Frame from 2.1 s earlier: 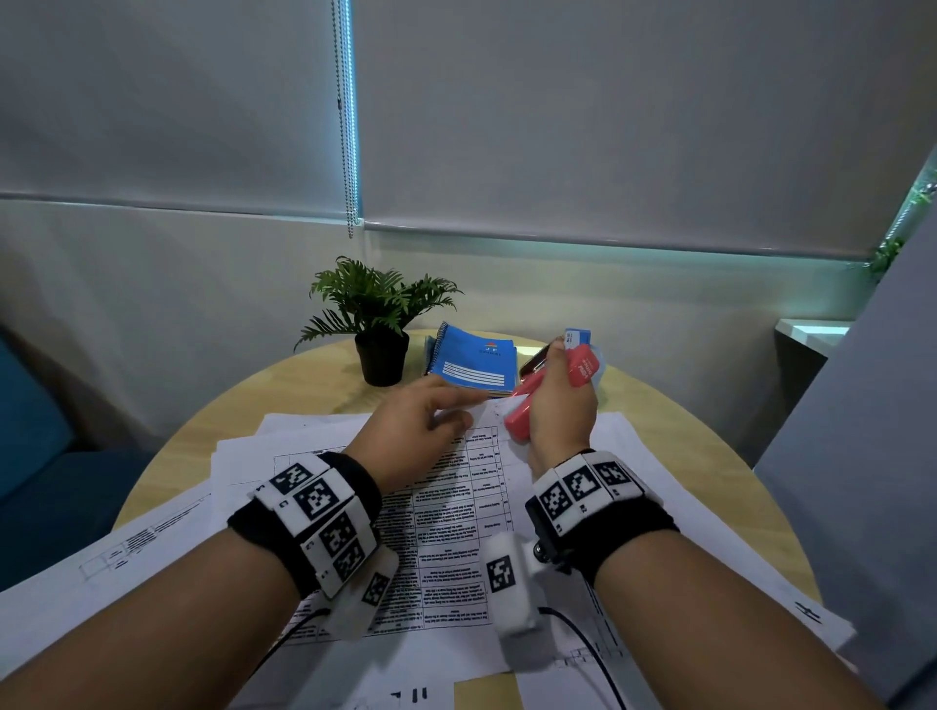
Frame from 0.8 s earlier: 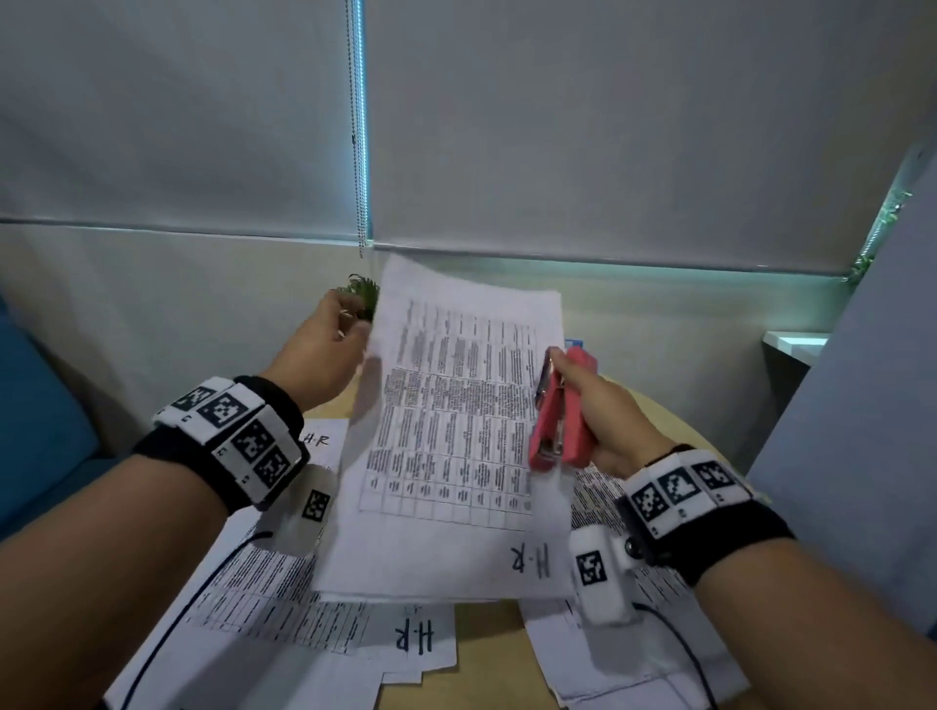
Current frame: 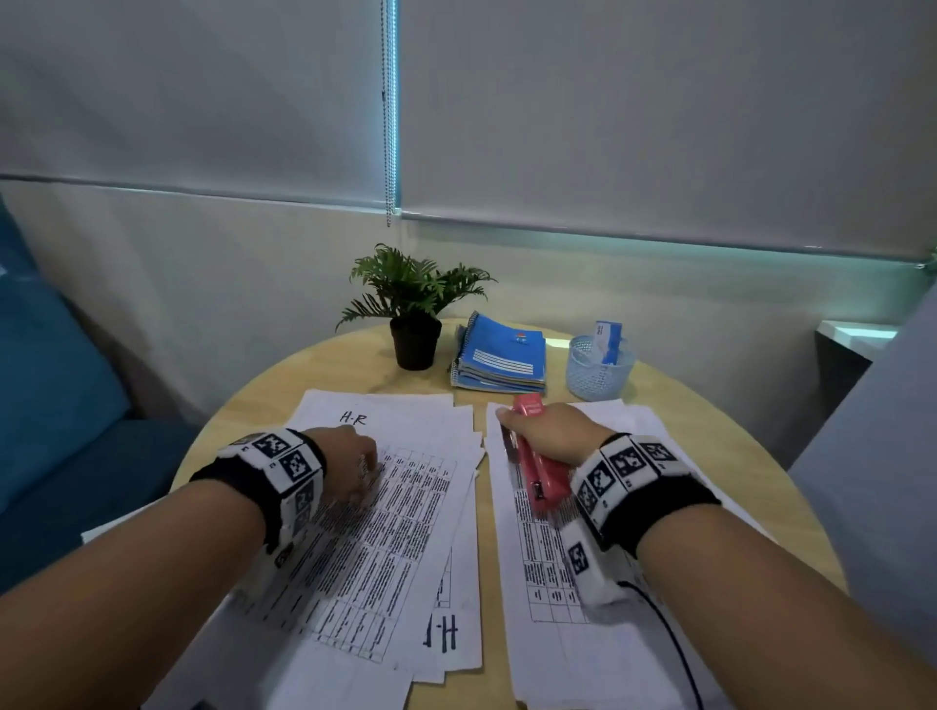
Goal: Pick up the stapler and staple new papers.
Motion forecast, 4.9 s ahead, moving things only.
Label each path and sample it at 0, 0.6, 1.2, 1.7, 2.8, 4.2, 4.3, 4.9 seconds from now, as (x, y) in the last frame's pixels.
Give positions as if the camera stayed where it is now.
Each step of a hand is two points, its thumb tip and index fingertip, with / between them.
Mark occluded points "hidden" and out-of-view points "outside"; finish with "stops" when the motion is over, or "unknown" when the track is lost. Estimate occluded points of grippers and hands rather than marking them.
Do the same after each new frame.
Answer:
red stapler: (537, 457) (496, 477) (508, 482) (565, 449) (498, 519) (443, 494) (443, 495) (536, 503)
set of printed sheets with H-R in the top corner: (359, 542) (346, 559) (377, 490) (453, 436) (480, 574) (479, 585) stops
left hand: (367, 478)/(376, 461) (364, 444)/(359, 406) (353, 354)/(337, 338) (375, 277)/(375, 262) (386, 498)/(393, 439) (380, 492)/(415, 468) (379, 493)/(415, 469) (397, 476)/(404, 443)
right hand: (496, 405)/(518, 442) (463, 461)/(499, 480) (456, 455)/(481, 491) (531, 392)/(530, 411) (464, 499)/(490, 480) (436, 488)/(443, 468) (437, 478)/(446, 471) (518, 483)/(532, 471)

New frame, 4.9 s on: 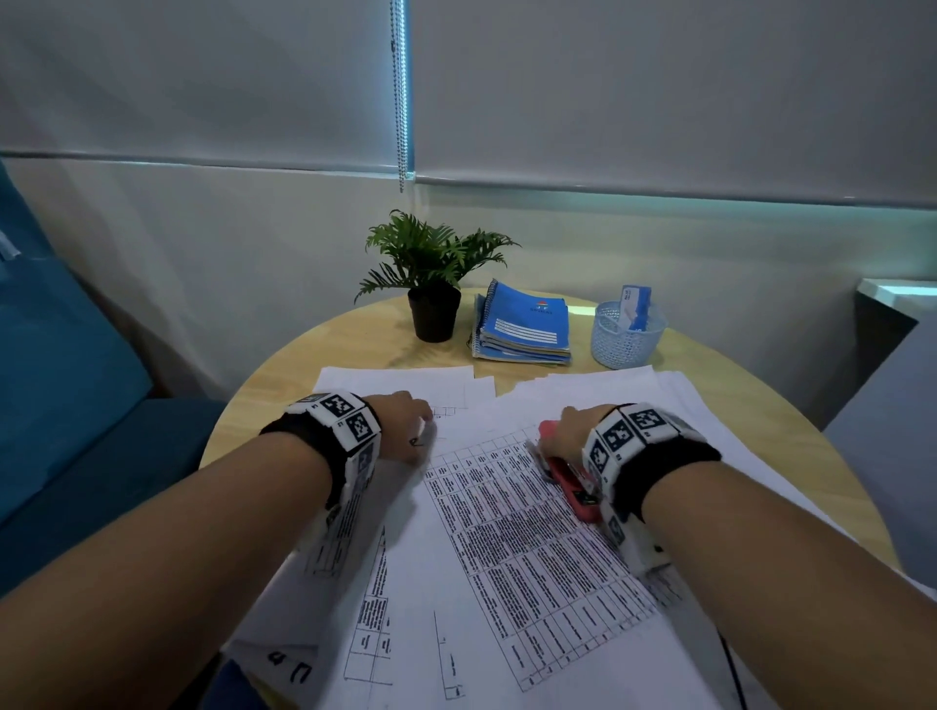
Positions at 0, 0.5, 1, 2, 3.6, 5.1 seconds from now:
red stapler: (568, 474) (610, 465) (652, 455) (652, 455) (652, 455) (525, 468)
set of printed sheets with H-R in the top corner: (527, 553) (527, 553) (491, 536) (521, 554) stops
left hand: (425, 449)/(430, 416) (436, 424)/(427, 394) (440, 396)/(432, 394) (405, 435)/(425, 431) (392, 453)/(410, 432) (443, 459)/(479, 449)
right hand: (548, 454)/(561, 442) (564, 390)/(583, 387) (453, 424)/(468, 430) (549, 382)/(564, 378) outside (511, 443)/(518, 427)

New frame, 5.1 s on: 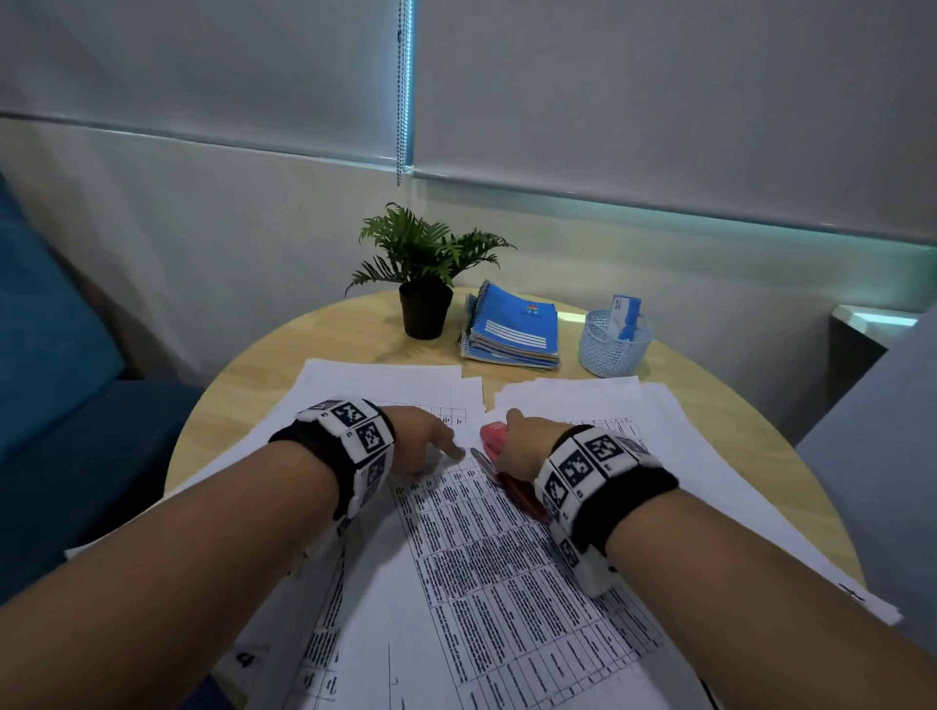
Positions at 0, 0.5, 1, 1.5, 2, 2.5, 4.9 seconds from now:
red stapler: (509, 471) (499, 470) (508, 471) (508, 470) (582, 458) hidden (614, 460)
right hand: (497, 445)/(505, 430) (498, 453)/(500, 428) (493, 449)/(503, 442) (480, 445)/(515, 464) (556, 434)/(580, 419) (475, 406)/(485, 393) unknown

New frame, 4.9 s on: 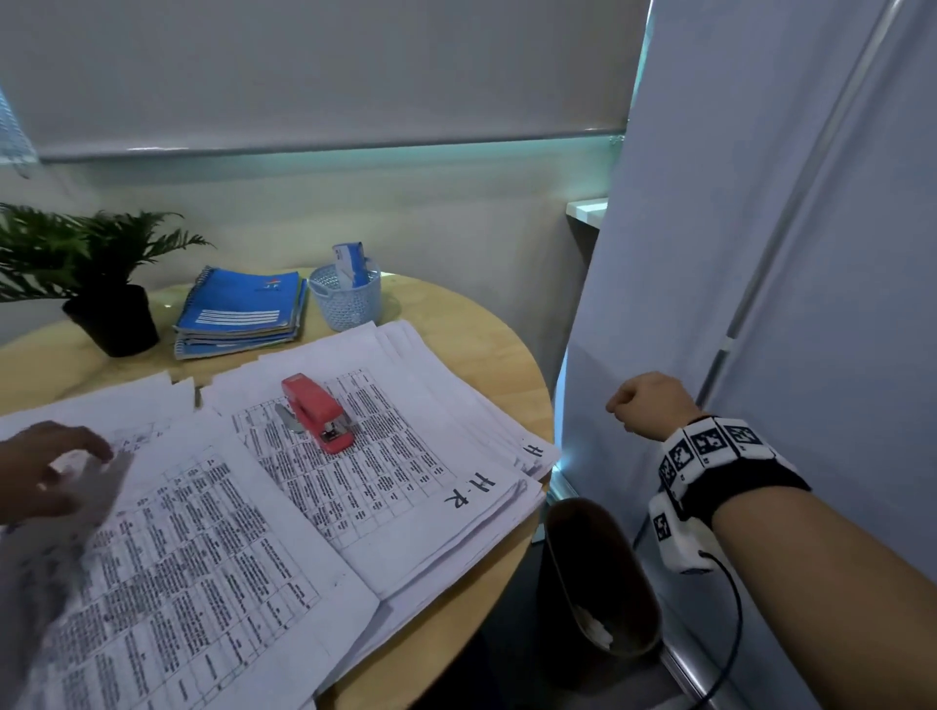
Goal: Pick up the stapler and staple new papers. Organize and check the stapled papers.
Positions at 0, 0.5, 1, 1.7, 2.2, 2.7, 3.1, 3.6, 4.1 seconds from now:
set of printed sheets with H-R in the top corner: (168, 578) (168, 578) outside outside outside outside outside (18, 384) (21, 392)

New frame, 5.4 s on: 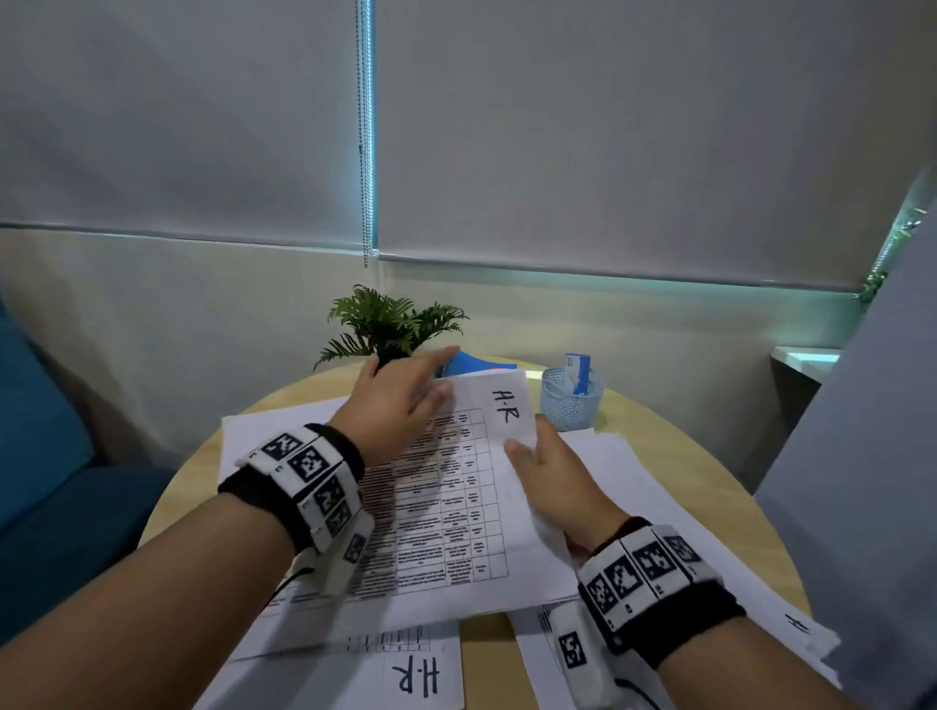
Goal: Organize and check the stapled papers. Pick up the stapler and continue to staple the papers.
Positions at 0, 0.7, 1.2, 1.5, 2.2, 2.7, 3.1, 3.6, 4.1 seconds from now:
red stapler: (577, 547) (557, 505) (586, 381) (563, 413) (528, 418) (551, 414) (569, 415) (578, 469) (643, 526)
set of printed sheets with H-R in the top corner: (410, 505) (407, 528) (403, 533) (405, 538) (407, 557) (406, 558) (411, 436) (488, 472) (573, 518)
left hand: (446, 381)/(456, 342) (440, 414)/(463, 398) (447, 417)/(466, 404) (447, 415)/(474, 397) (457, 422)/(489, 401) (435, 448)/(441, 434) (350, 346)/(344, 349) (364, 408)/(364, 396) (350, 520)/(327, 520)
right hand: (509, 436)/(504, 414) (543, 506)/(564, 497) (575, 367)/(576, 376) (528, 414)/(568, 405) (513, 392)/(513, 399) (545, 378)/(543, 389) (566, 368)/(555, 383) (553, 424)/(548, 450) (596, 489)/(641, 494)

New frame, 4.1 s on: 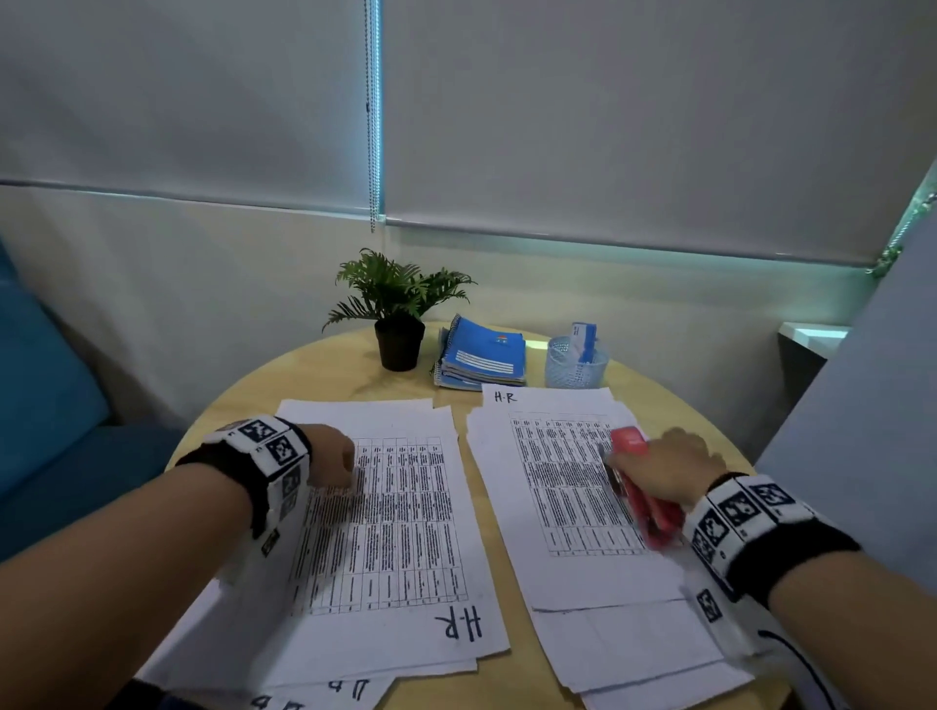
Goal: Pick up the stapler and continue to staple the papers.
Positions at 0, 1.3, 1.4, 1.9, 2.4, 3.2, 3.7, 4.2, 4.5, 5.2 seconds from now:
red stapler: (643, 486) (499, 447) (496, 438) (582, 381) (560, 489) (477, 510) (464, 503) (452, 486) (467, 504) (469, 502)
set of printed sheets with H-R in the bottom corner: (381, 527) (366, 476) (369, 450) (471, 442) (528, 584) (490, 591) stops
left hand: (358, 474)/(336, 474) (341, 354)/(342, 348) (361, 312)/(364, 314) (366, 276)/(378, 247) (398, 459)/(414, 442) (392, 502)/(423, 484) (392, 499)/(429, 486) (389, 502)/(429, 492) (391, 497)/(428, 491) (396, 490)/(424, 496)
right hand: (598, 450)/(641, 457) (464, 410)/(465, 446) (460, 398)/(460, 431) (550, 330)/(544, 359) (513, 462)/(536, 488) (462, 487)/(469, 468) (458, 480)/(459, 464) (457, 485)/(463, 457) (454, 480)/(458, 465) (465, 494)/(466, 479)

